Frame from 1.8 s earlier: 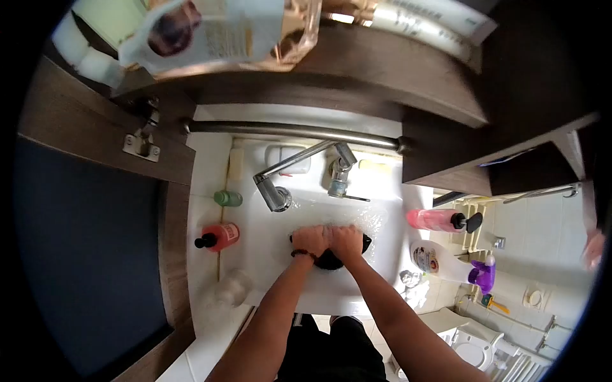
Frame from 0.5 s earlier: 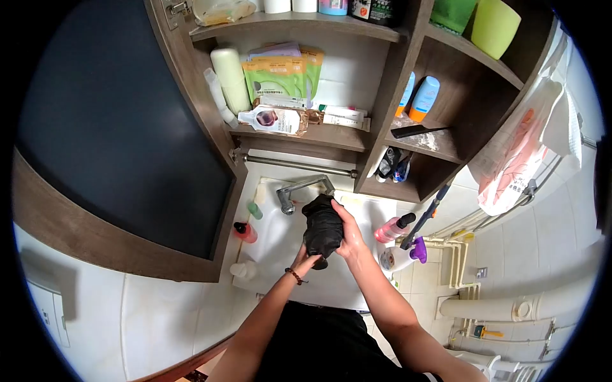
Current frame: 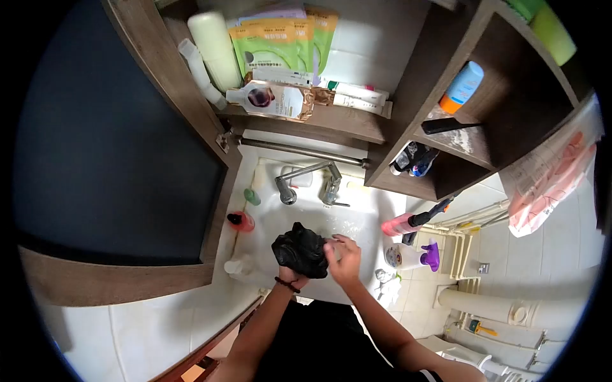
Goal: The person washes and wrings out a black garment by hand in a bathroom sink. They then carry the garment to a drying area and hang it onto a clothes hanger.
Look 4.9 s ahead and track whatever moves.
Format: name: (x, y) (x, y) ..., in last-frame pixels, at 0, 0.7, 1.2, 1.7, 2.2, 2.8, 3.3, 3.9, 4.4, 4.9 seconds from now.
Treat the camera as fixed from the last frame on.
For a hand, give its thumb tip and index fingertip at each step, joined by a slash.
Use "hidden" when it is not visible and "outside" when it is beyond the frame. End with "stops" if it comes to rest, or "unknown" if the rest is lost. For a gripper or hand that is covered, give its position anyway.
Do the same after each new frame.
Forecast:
black garment: (300, 251) (273, 257) (293, 240) (326, 238) (342, 222) (345, 234) (363, 230) (352, 234) (352, 239) (363, 230)
round metal drain stopper: hidden (321, 236) hidden hidden hidden hidden hidden hidden (322, 250) (322, 250)
left hand: (286, 242)/(304, 234) (250, 249)/(269, 236) (277, 231)/(296, 224) (299, 233)/(310, 224) (325, 264)/(311, 236) (341, 228)/(353, 208) (372, 222)/(393, 197) (319, 250)/(319, 202) (333, 204)/(341, 192) (401, 192)/(405, 196)
right hand: (328, 246)/(331, 240) (319, 240)/(322, 234) (321, 246)/(321, 242) (355, 236)/(361, 235) (360, 218)/(385, 212) (380, 224)/(389, 225) (345, 256)/(371, 220) (376, 218)/(381, 197) (387, 208)/(398, 196) (324, 256)/(353, 201)

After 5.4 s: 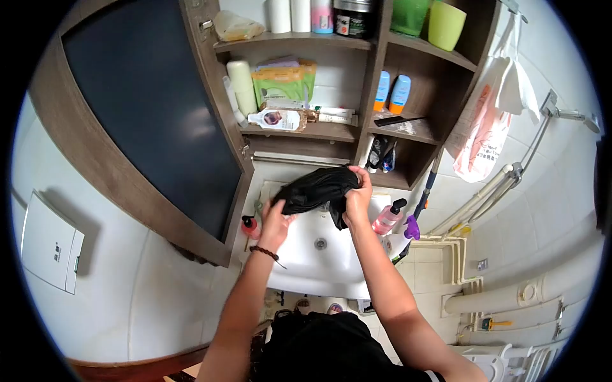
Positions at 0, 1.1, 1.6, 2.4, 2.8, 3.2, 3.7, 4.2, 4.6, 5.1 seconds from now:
black garment: (317, 190) (335, 223) (329, 226) (326, 234) (338, 240) (340, 277) (320, 228) (314, 235) (327, 229) (326, 222)
left hand: (284, 201)/(283, 194) (325, 218)/(335, 208) (315, 215)/(325, 201) (308, 222)/(319, 219) (333, 237)/(337, 222) (344, 269)/(352, 268) (306, 217)/(310, 216) (323, 251)/(322, 244) (328, 220)/(332, 220) (324, 217)/(331, 223)
right hand: (343, 192)/(349, 168) (357, 232)/(346, 239) (352, 229)/(340, 243) (354, 217)/(345, 213) (361, 228)/(329, 243) (333, 238)/(319, 254) (334, 221)/(337, 219) (316, 245)/(313, 236) (328, 234)/(332, 226) (338, 214)/(344, 208)

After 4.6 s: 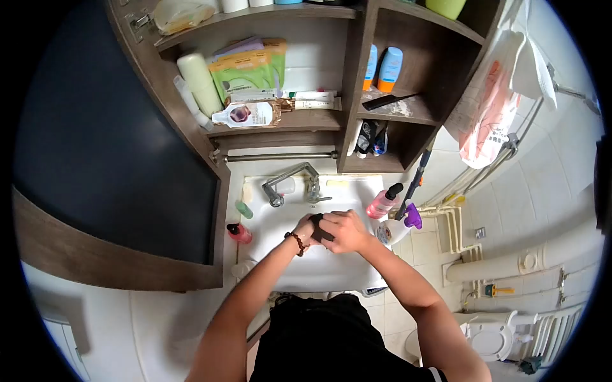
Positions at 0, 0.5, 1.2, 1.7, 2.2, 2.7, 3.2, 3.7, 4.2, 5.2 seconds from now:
black garment: (320, 228) (319, 224) (324, 221) (346, 253) (338, 226) (309, 210) (308, 216) (316, 203) (337, 246) (343, 217)
left hand: (320, 215)/(324, 215) (315, 216)/(323, 220) (314, 215)/(309, 204) (347, 250)/(352, 251) (340, 221)/(336, 217) (313, 201)/(314, 214) (317, 214)/(316, 225) (309, 190)/(316, 194) (347, 226)/(356, 225) (344, 215)/(340, 212)
right hand: (323, 238)/(326, 230) (331, 216)/(337, 209) (346, 203)/(340, 224) (314, 217)/(317, 232) (339, 207)/(335, 206) (320, 201)/(323, 197) (313, 216)/(314, 211) (333, 193)/(337, 191) (324, 225)/(318, 233) (343, 201)/(342, 195)

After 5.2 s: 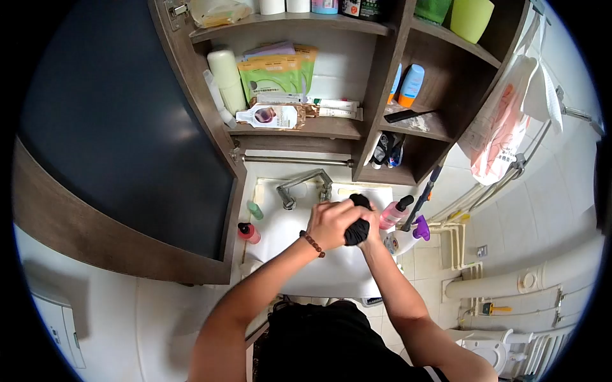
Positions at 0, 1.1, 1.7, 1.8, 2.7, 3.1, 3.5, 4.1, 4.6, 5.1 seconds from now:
black garment: (357, 223) (332, 219) (317, 251) (315, 255) (303, 261) (300, 257) (302, 255) (302, 248) (312, 254) (306, 255)
left hand: (360, 221)/(356, 217) (336, 208)/(332, 217) (306, 234)/(322, 237) (305, 242)/(315, 246) (282, 256)/(293, 255) (283, 254)/(291, 252) (288, 250)/(299, 247) (288, 241)/(301, 237) (298, 247)/(310, 247) (290, 250)/(302, 248)
right hand: (357, 209)/(356, 203) (342, 225)/(347, 218) (329, 243)/(324, 241) (327, 244)/(324, 245) (322, 242)/(326, 240) (320, 241)/(326, 241) (324, 234)/(328, 232) (330, 221)/(334, 206) (325, 241)/(330, 245) (321, 240)/(328, 245)

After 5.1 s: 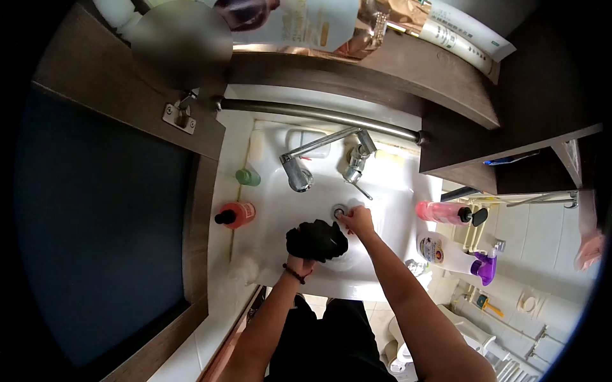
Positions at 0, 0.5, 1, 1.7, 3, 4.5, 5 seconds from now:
black garment: (317, 241) (348, 234) (344, 224) (342, 228) (339, 228) (345, 233) (347, 233)
left hand: (296, 232)/(312, 230) (320, 238)/(328, 226) (336, 238)/(329, 218) (338, 234)/(332, 221) (334, 216)/(327, 211) (335, 237)/(330, 222) (335, 236)/(328, 223)
right hand: (339, 215)/(347, 223) (367, 224)/(366, 221) (337, 227)/(344, 213) (343, 220)/(348, 215) (340, 217)/(343, 216) (361, 209)/(373, 198) (366, 198)/(374, 197)

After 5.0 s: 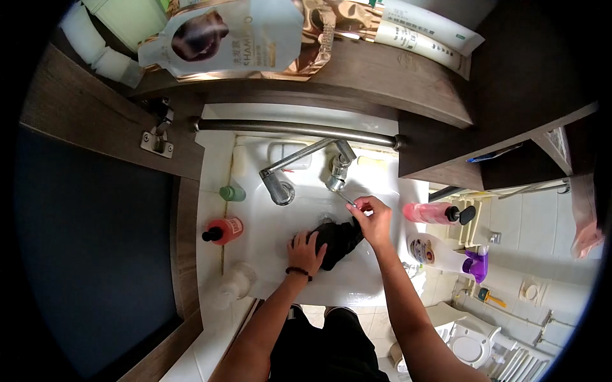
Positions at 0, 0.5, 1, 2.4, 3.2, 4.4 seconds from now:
black garment: (336, 242) (330, 243) (328, 239) (324, 246) (328, 243) (329, 250)
chrome faucet lever: (344, 199) (356, 193) stops
left hand: (324, 245)/(316, 233) (325, 242)/(311, 229) (324, 231)/(317, 224) (322, 230)/(317, 234) (327, 225)/(321, 229) (323, 230)/(317, 233)
right hand: (351, 206)/(359, 204) (339, 219)/(348, 209) (332, 219)/(338, 224) (332, 229)/(337, 232) (336, 231)/(340, 232) (329, 228)/(336, 229)

